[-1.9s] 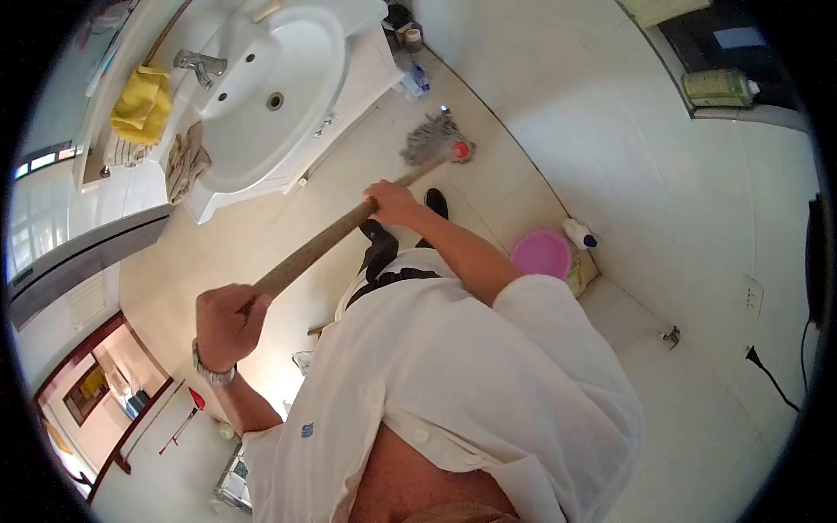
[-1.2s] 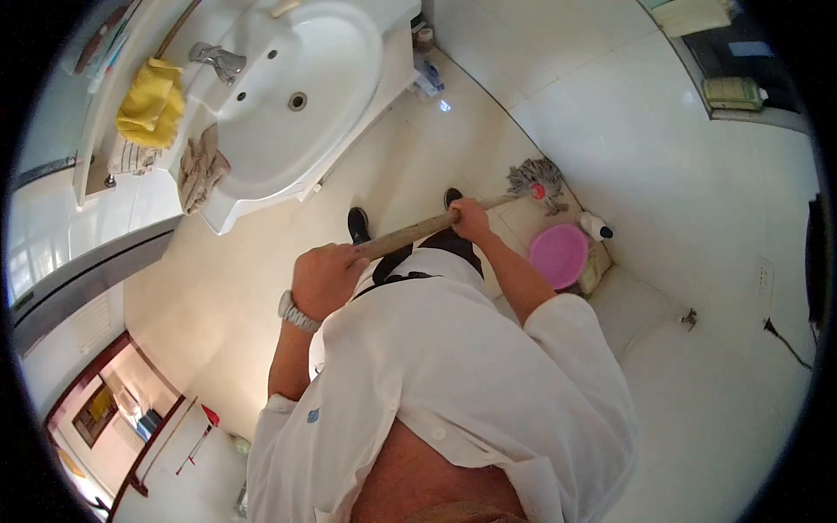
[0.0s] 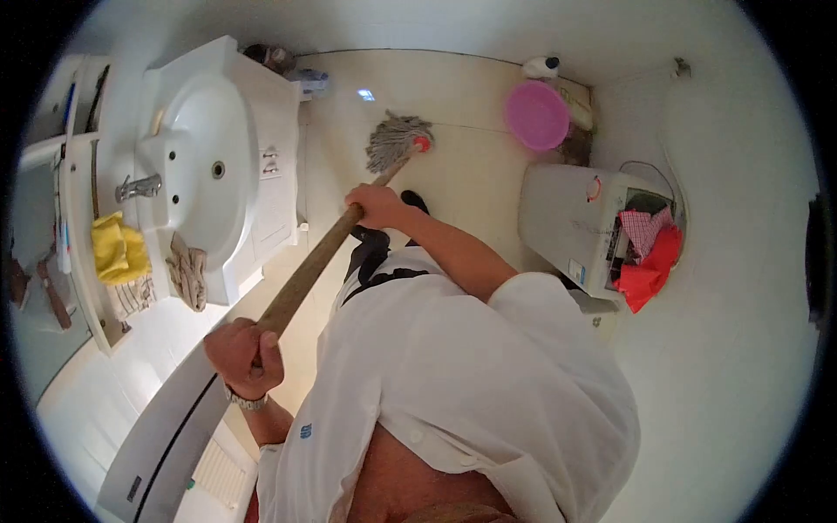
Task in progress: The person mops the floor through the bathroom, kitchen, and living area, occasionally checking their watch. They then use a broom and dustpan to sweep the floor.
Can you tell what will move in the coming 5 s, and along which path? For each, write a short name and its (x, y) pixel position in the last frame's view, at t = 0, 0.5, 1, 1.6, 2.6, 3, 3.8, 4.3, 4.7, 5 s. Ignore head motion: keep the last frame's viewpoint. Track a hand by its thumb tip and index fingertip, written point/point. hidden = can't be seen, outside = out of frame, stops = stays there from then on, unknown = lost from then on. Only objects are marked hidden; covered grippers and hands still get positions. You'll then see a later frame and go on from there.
string mop with wooden handle: (349, 220) (442, 215) (311, 244) (286, 272) (421, 219) (428, 213) (251, 298) (230, 328) (261, 322) (262, 324)
left hand: (270, 322)/(260, 343) (355, 242)/(360, 233) (237, 358)/(241, 368) (336, 371)/(329, 367) (350, 299)/(340, 296) (350, 269)/(352, 260) (190, 363)/(188, 377) (249, 391)/(244, 400) (306, 382)/(298, 390) (312, 388)/(300, 394)
right hand: (355, 219)/(352, 205) (444, 206)/(449, 200) (332, 212)/(342, 205) (293, 262)/(292, 246) (439, 223)/(446, 222) (432, 220)/(437, 217) (270, 263)/(267, 259) (280, 305)/(278, 298) (309, 300)/(309, 292) (310, 300)/(310, 291)

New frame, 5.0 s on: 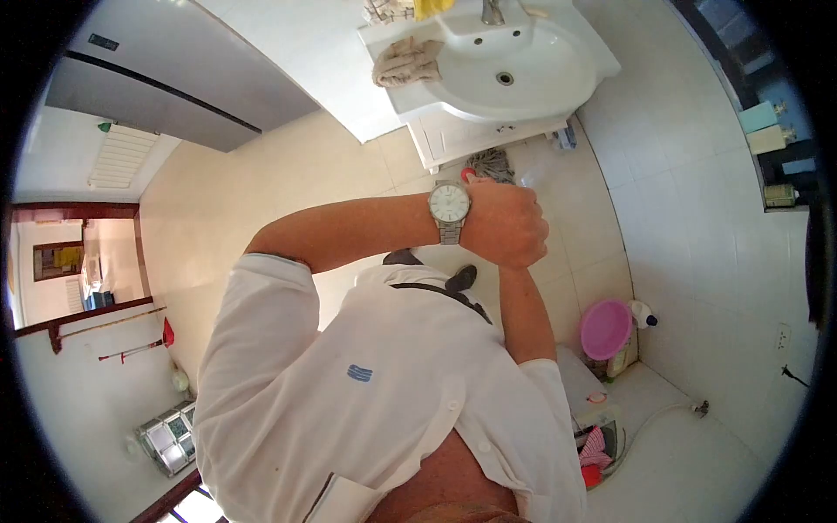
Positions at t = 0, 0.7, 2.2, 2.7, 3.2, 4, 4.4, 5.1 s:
string mop with wooden handle: (488, 166) (433, 128) (434, 135) (420, 180) (482, 248) (420, 197) (362, 184) (386, 190)
left hand: (533, 248)/(515, 235) (443, 173)/(418, 162) (418, 185)/(402, 179) (376, 187)/(376, 200) (457, 177)/(455, 183) (337, 151)/(334, 178) (307, 231)/(283, 230) (311, 197)/(287, 199)
right hand: (475, 207)/(484, 205) (437, 181)/(446, 180) (419, 167)/(429, 166) (412, 184)/(423, 179) (471, 252)/(481, 255) (421, 204)/(434, 208) (357, 197)/(374, 195) (383, 189)/(389, 187)

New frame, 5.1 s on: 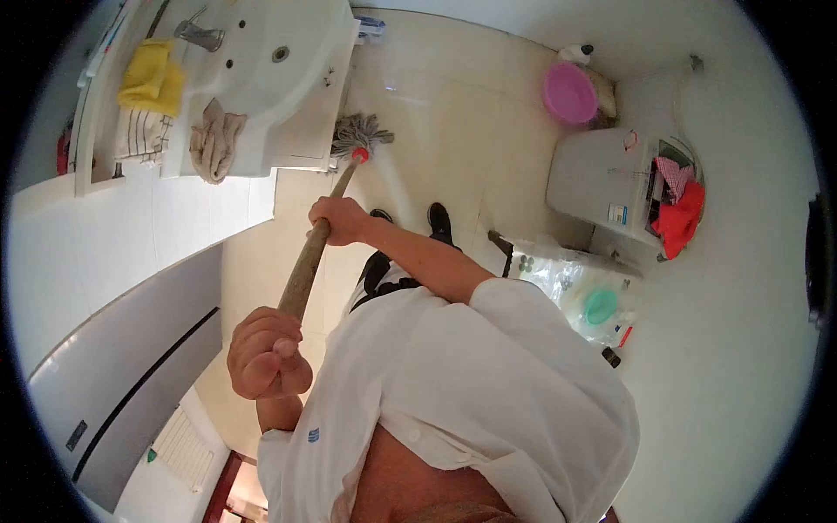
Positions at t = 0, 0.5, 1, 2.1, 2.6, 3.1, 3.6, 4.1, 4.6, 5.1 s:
string mop with wooden handle: (319, 233) (455, 207) (520, 234) (261, 330) (302, 321) (380, 322) (289, 333) (191, 361) (225, 354) (339, 355)
left hand: (279, 336)/(272, 359) (474, 311)/(431, 333) (497, 211)/(493, 226) (188, 429)/(201, 447) (202, 389)/(212, 403) (312, 356)/(314, 357) (207, 378)/(218, 385) (177, 447)/(181, 448) (160, 419)/(170, 428) (263, 386)/(267, 388)
right hand: (319, 230)/(320, 222) (419, 202)/(421, 194) (503, 233)/(504, 222) (283, 305)/(283, 296) (313, 302)/(316, 290) (400, 293)/(404, 291) (328, 296)/(330, 294) (213, 324)/(213, 319) (246, 329)/(244, 321) (363, 328)/(365, 323)

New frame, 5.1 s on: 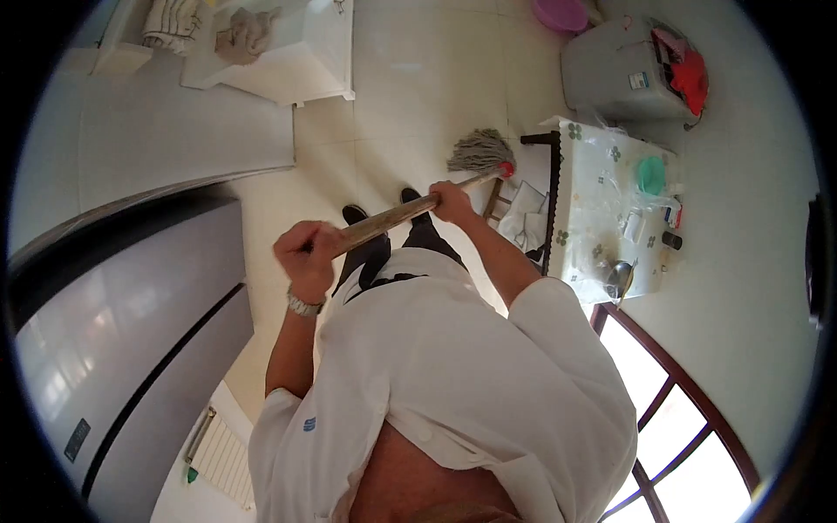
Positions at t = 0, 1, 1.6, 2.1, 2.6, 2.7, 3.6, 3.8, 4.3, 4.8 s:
string mop with wooden handle: (420, 205) (224, 323) (254, 318) (363, 292) (262, 328) (233, 343) (203, 358) (226, 354) (317, 316) (224, 370)
left hand: (325, 224)/(330, 232) (191, 430)/(199, 426) (167, 397)/(178, 407) (287, 319)/(288, 316) (191, 376)/(190, 374) (178, 397)/(176, 397) (188, 428)/(185, 437) (189, 420)/(186, 424) (255, 347)/(260, 350) (186, 424)/(191, 420)
right hand: (433, 201)/(433, 194) (253, 288)/(250, 285) (280, 299)/(277, 286) (388, 274)/(395, 268) (305, 294)/(301, 285) (271, 302)/(267, 295) (228, 329)/(225, 323) (257, 323)/(253, 316) (350, 291)/(350, 287) (250, 331)/(250, 329)

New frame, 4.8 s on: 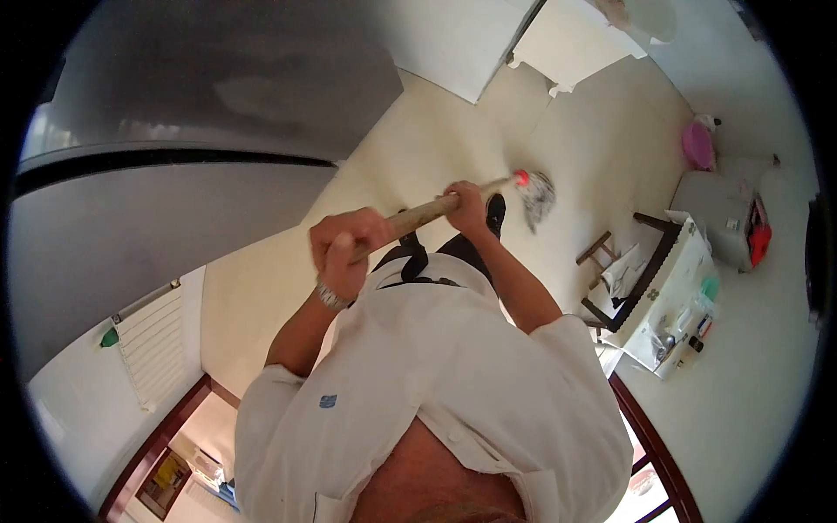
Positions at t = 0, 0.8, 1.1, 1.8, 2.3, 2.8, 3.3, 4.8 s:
string mop with wooden handle: (441, 205) (404, 258) (501, 287) (554, 338) (437, 305) (291, 325) (314, 335) (400, 368)
left hand: (347, 233)/(372, 230) (389, 380)/(363, 386) (490, 383)/(467, 376) (555, 353)/(543, 348) (376, 352)/(368, 352) (264, 413)/(260, 418) (235, 401)/(238, 407) (345, 420)/(341, 420)
right hand: (441, 196)/(447, 193) (383, 241)/(386, 229) (467, 266)/(472, 256) (545, 321)/(549, 318) (448, 278)/(450, 274) (307, 297)/(305, 293) (318, 317)/(322, 305) (414, 334)/(413, 331)

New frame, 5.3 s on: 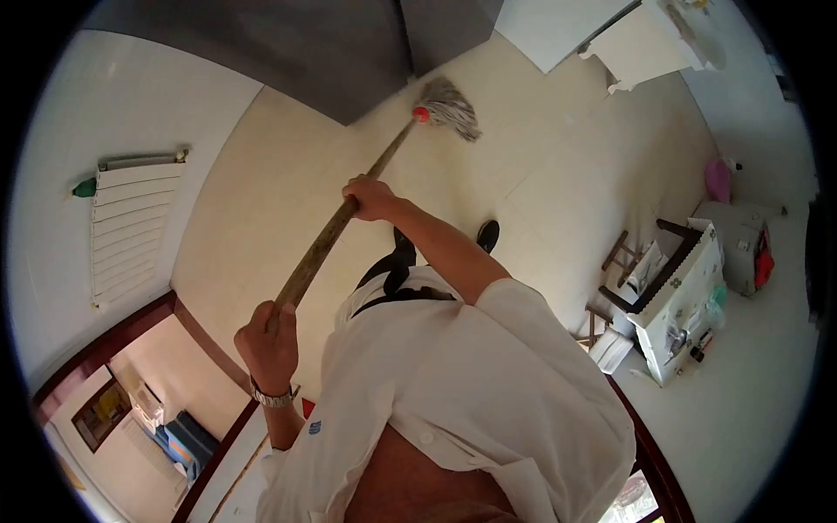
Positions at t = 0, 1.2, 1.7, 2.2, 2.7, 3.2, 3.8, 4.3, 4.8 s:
string mop with wooden handle: (347, 211) (548, 292) (468, 234) (291, 233) (342, 245) (522, 330) (466, 321) (265, 295) (266, 306)
left hand: (287, 302)/(279, 310) (543, 291)/(532, 282) (415, 236)/(407, 236) (228, 314)/(220, 328) (243, 296)/(236, 305) (506, 351)/(502, 343) (418, 342)/(410, 337) (209, 362)/(202, 366) (249, 382)/(237, 383)
right hand: (352, 208)/(350, 198) (539, 289)/(544, 288) (469, 230)/(472, 221) (305, 228)/(306, 216) (342, 241)/(344, 227) (512, 314)/(517, 310) (471, 305)/(473, 299) (286, 276)/(288, 269) (280, 275)/(288, 266)

